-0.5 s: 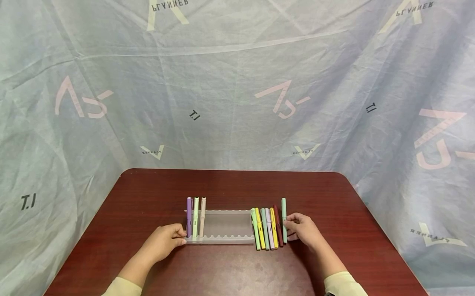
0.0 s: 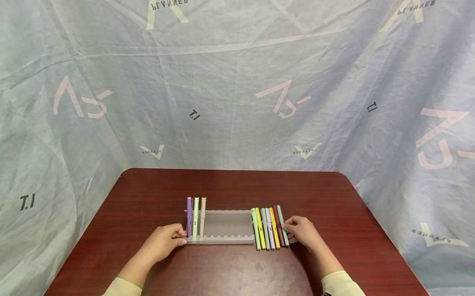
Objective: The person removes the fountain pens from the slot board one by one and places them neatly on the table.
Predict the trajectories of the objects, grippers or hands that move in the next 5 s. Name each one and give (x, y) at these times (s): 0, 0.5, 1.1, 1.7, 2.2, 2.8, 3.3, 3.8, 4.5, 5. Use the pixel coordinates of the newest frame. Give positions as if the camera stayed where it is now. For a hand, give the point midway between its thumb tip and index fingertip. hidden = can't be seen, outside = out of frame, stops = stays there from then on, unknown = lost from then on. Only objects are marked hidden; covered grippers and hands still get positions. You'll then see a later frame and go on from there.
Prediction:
pale pink fountain pen: (203, 217) (203, 217) (203, 217) (203, 217) (203, 217) (203, 217) (202, 217) (207, 218) (215, 222) (227, 223)
right hand: (286, 226) (286, 226) (285, 215) (246, 221) (217, 224) (204, 224) (203, 226) (209, 224) (216, 228) (228, 229)

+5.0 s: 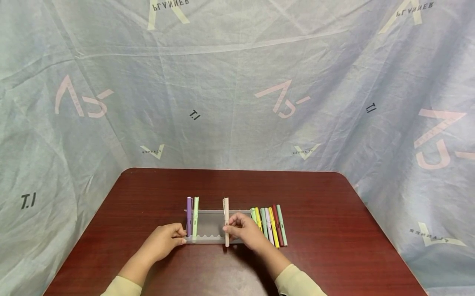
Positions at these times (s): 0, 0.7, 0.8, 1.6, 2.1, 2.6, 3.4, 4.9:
pale pink fountain pen: (226, 222) (255, 220) (260, 218) (289, 221) (287, 224) stops
right hand: (228, 228) (257, 225) (262, 223) (291, 224) (290, 226) (290, 226) (290, 224) (216, 223)

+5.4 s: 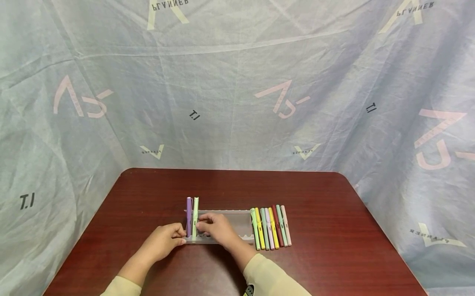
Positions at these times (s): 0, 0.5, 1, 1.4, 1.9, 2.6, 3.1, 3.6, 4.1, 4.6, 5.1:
pale mint fountain pen: (195, 218) (196, 217) (204, 220) (203, 221) (203, 221) (210, 223) (220, 225) (232, 226) (244, 225) (262, 223) (281, 222)
right hand: (199, 223) (199, 221) (206, 224) (206, 225) (206, 225) (212, 226) (223, 227) (234, 226) (246, 226) (263, 223) (281, 222)

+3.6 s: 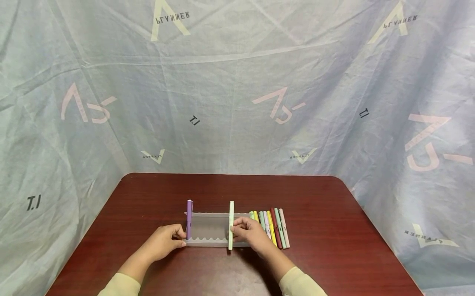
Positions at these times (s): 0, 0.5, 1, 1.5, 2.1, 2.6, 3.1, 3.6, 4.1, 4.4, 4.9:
pale mint fountain pen: (231, 225) (243, 224) (260, 222) (278, 220) (292, 221) (290, 224) stops
right hand: (234, 228) (245, 227) (262, 225) (279, 224) (294, 225) (293, 228) (294, 230) (293, 229) (290, 213) (270, 213) (233, 223)

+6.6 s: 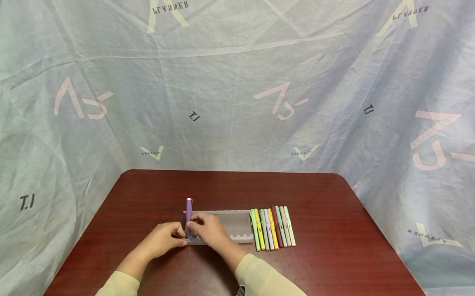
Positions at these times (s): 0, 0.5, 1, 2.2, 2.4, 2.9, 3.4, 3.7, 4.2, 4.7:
purple fountain pen: (189, 218) (197, 220) (208, 220) (235, 220) (241, 220) (259, 217) (286, 216) (294, 219) (295, 224) (295, 226)
right hand: (191, 223) (198, 224) (209, 225) (237, 224) (243, 224) (261, 220) (287, 218) (296, 220) (298, 226) (298, 226)

